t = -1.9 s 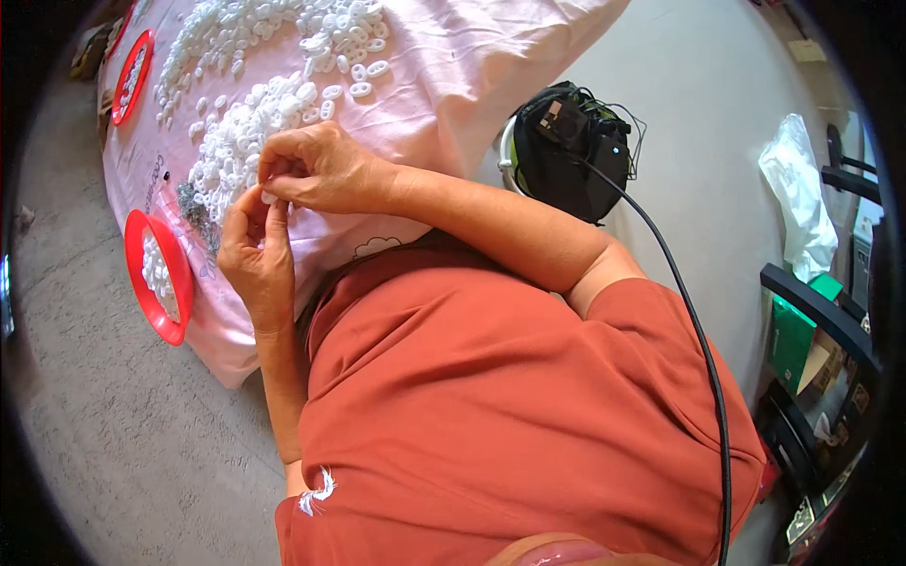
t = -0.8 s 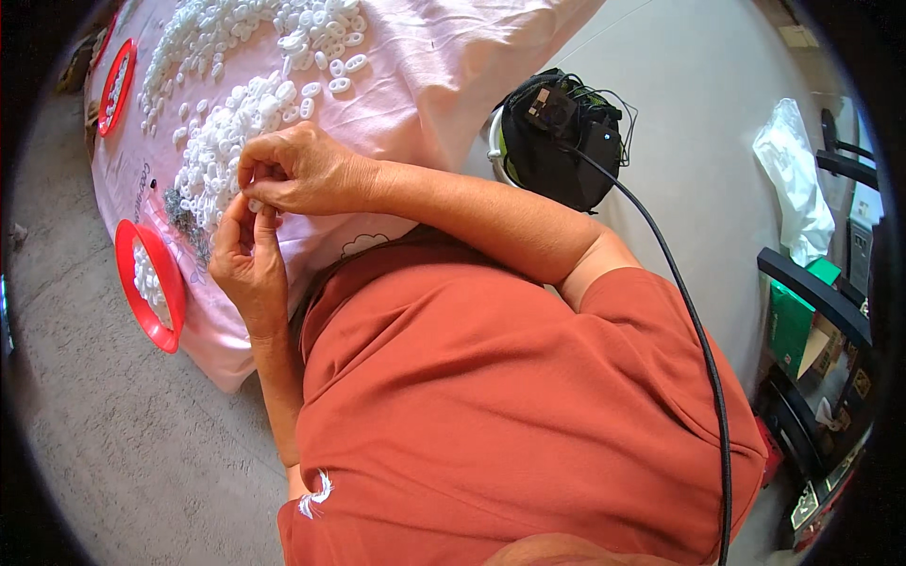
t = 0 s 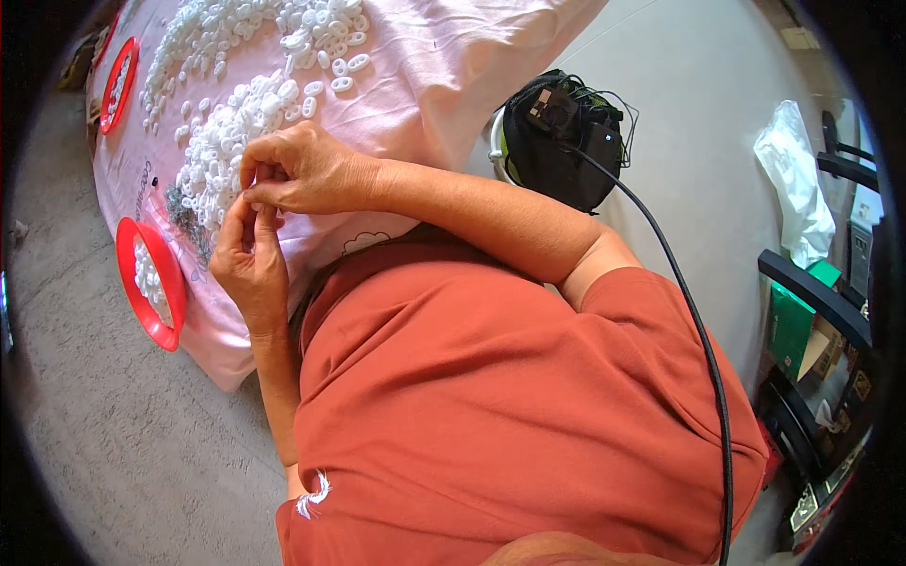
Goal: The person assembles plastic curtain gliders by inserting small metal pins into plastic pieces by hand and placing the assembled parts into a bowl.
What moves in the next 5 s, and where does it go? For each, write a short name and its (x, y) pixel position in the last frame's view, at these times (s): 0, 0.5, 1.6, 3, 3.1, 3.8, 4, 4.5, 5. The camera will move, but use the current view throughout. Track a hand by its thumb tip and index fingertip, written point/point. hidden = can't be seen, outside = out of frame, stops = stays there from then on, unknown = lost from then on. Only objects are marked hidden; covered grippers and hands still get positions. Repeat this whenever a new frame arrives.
white plastic curtain glider: (256, 207) (262, 180) hidden hidden hidden hidden hidden hidden hidden
left hand: (264, 203)/(259, 187) (269, 200)/(268, 186) (159, 281)/(140, 284) (245, 231)/(241, 221) (246, 230)/(243, 218) (261, 227)/(256, 225) (258, 230)/(255, 227) (230, 242)/(230, 239) (246, 234)/(245, 230)
right hand: (255, 195)/(252, 186) (263, 186)/(255, 183) (266, 162)/(263, 158) (286, 230)/(272, 219) (278, 223)/(264, 212) (290, 227)/(276, 223) (279, 219)/(269, 212) (290, 229)/(269, 223) (272, 182)/(263, 177)

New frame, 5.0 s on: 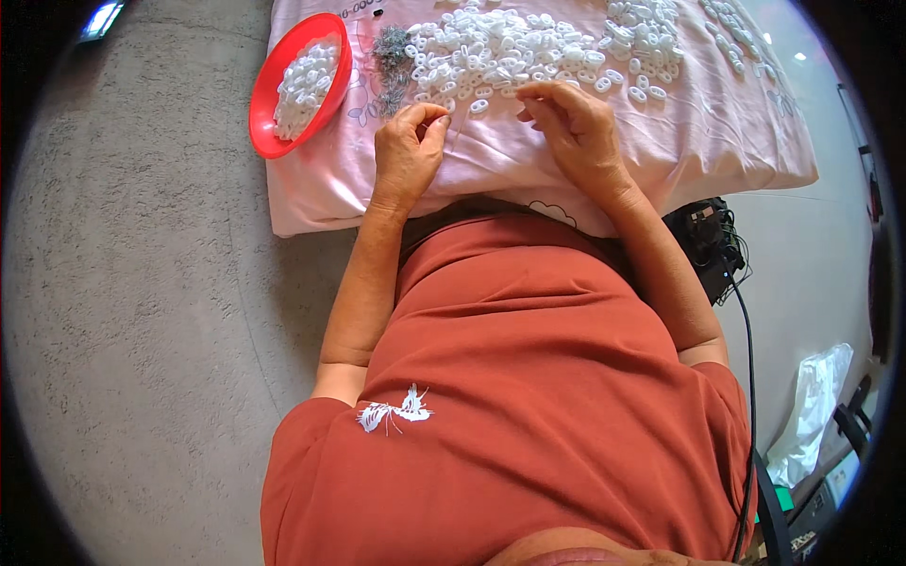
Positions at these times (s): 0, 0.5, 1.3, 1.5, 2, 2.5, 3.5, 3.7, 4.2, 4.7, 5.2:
left hand: (444, 120)/(443, 117) (462, 113)/(464, 106) (417, 110)/(418, 95) (420, 108)/(414, 91) (433, 95)/(425, 82) (452, 71)/(449, 55) (456, 51)/(458, 39) (436, 71)/(440, 64) (445, 92)/(449, 92) (434, 64)/(435, 56) (411, 63)/(414, 56)
right hand: (528, 105)/(523, 94) (521, 114)/(521, 108) (516, 115)/(515, 108) (513, 121)/(507, 109) (514, 128)/(508, 120) (511, 105)/(508, 101) (508, 94)/(510, 84) (511, 96)/(509, 85) (499, 123)/(486, 111) (509, 102)/(496, 95) (513, 104)/(504, 98)

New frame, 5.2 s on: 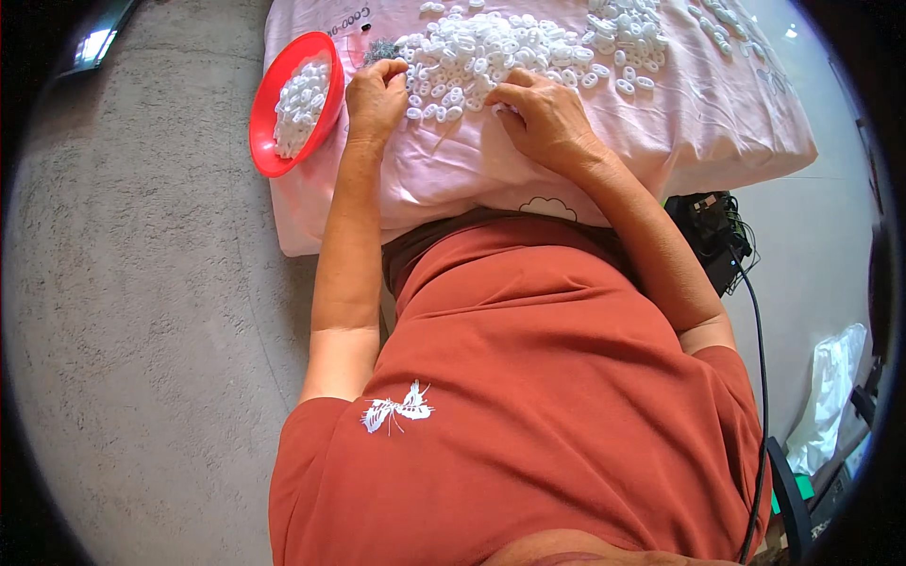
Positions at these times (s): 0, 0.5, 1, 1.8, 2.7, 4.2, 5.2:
left hand: (402, 73)/(405, 67) (414, 77)/(419, 72) (412, 91)/(413, 84) (408, 108)/(415, 102) (421, 120)/(431, 116) (441, 130)/(440, 116) (485, 101)/(485, 91)
right hand: (504, 107)/(494, 102) (505, 109)/(497, 100) (506, 112)/(493, 106) (486, 113)/(482, 109) (499, 115)/(494, 108) (510, 126)/(499, 113) (528, 108)/(520, 81)

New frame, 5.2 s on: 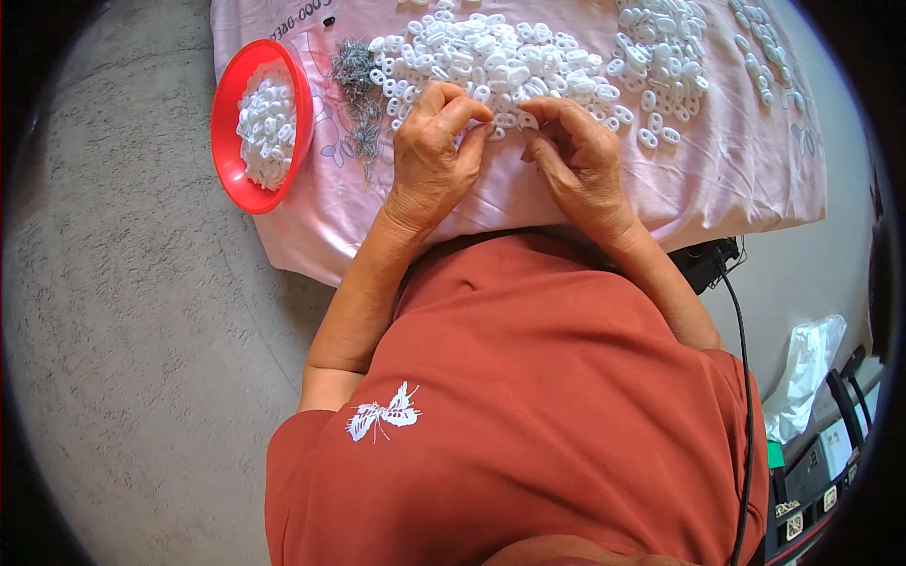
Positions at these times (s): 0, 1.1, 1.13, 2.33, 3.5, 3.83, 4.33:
small metal pin: hidden hidden hidden hidden hidden (481, 136) (499, 140)
left hand: (483, 127)/(484, 117) (485, 139)/(486, 113) (486, 140)/(487, 114) (494, 149)/(495, 119) (383, 151)/(382, 147) (469, 138)/(471, 135) (488, 141)/(488, 136)
right hand: (533, 140)/(527, 110) (514, 145)/(510, 132) (515, 144)/(511, 132) (515, 143)/(516, 134) (521, 137)/(526, 132) (523, 137)/(526, 136) (521, 141)/(522, 138)

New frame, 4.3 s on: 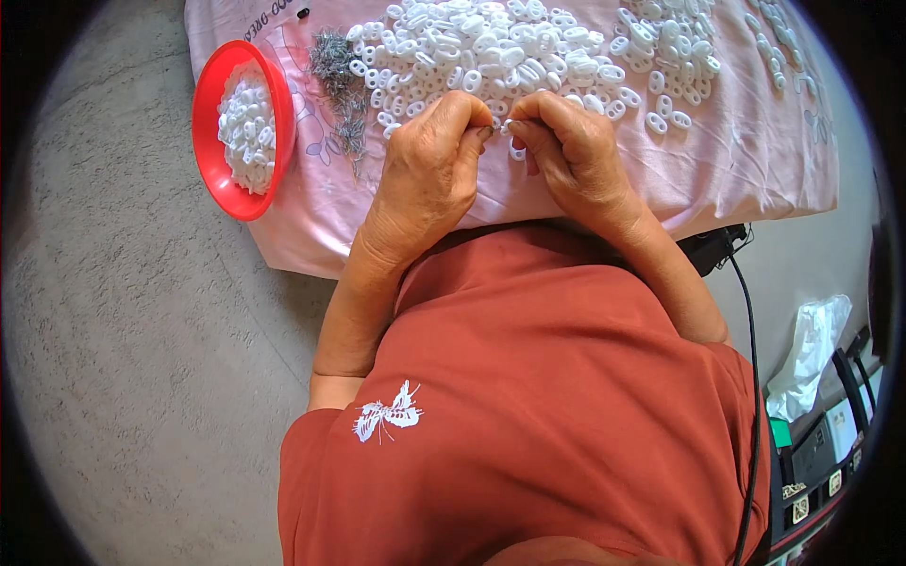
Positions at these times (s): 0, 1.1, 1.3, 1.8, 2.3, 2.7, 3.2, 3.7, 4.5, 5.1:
small white plastic insert: (505, 126) (503, 127) (505, 126) (504, 128) (510, 127) (516, 120) (524, 110) (519, 123) (521, 133) (521, 136)
white oval plastic glider shell: (517, 150) (517, 150) (517, 150) (517, 150) (517, 150) (517, 150) (515, 147) (487, 114) (494, 116) (498, 118)
left hand: (482, 130)/(482, 125) (485, 127)/(493, 120) (489, 131)/(496, 121) (493, 133)/(496, 119) (500, 131)/(506, 116) (472, 120)/(473, 109) (515, 157)/(509, 143) (478, 114)/(482, 100) unknown
right hand: (517, 128)/(518, 125) (513, 132)/(516, 125) (513, 131)/(518, 126) (513, 135)/(518, 127) (517, 133)/(522, 129) (521, 121)/(524, 122) (535, 112)/(529, 114) (527, 122)/(526, 126) (531, 127)/(528, 136) (531, 131)/(527, 140)

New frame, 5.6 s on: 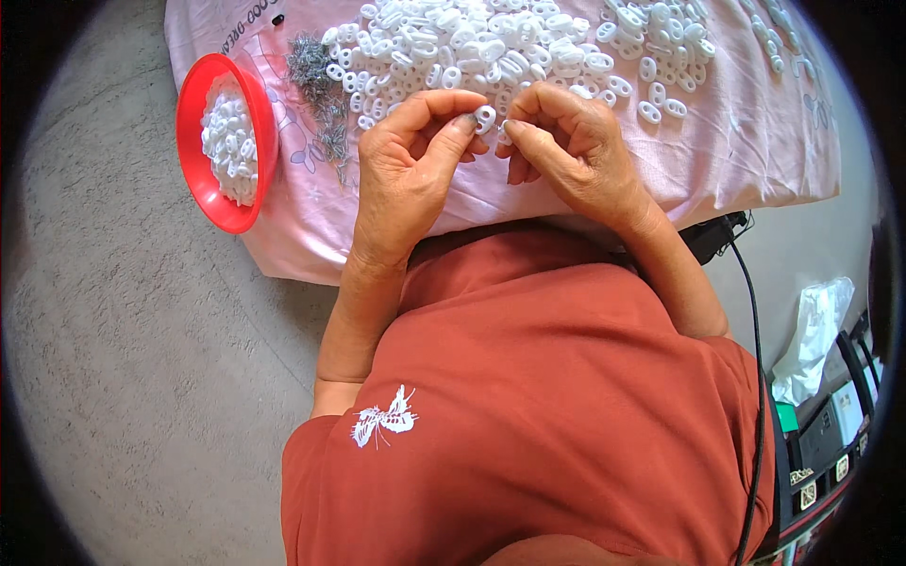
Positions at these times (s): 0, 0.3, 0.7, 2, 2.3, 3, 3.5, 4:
white oval plastic glider shell: (484, 119) (488, 119) (487, 120) (491, 113) (496, 110) (496, 112) (510, 112) (512, 118)
left hand: (469, 119)/(481, 102) (473, 123)/(484, 104) (474, 122)/(485, 105) (474, 119)/(480, 104) (485, 123)/(489, 99) (498, 135)/(495, 95) (506, 130)/(506, 92) (515, 135)/(513, 103)
right hand: (511, 126)/(508, 135) (510, 126)/(508, 134) (508, 126)/(506, 132) (511, 124)/(498, 95) (511, 121)/(499, 88) (514, 124)/(495, 88) (531, 120)/(518, 99) (533, 123)/(526, 108)

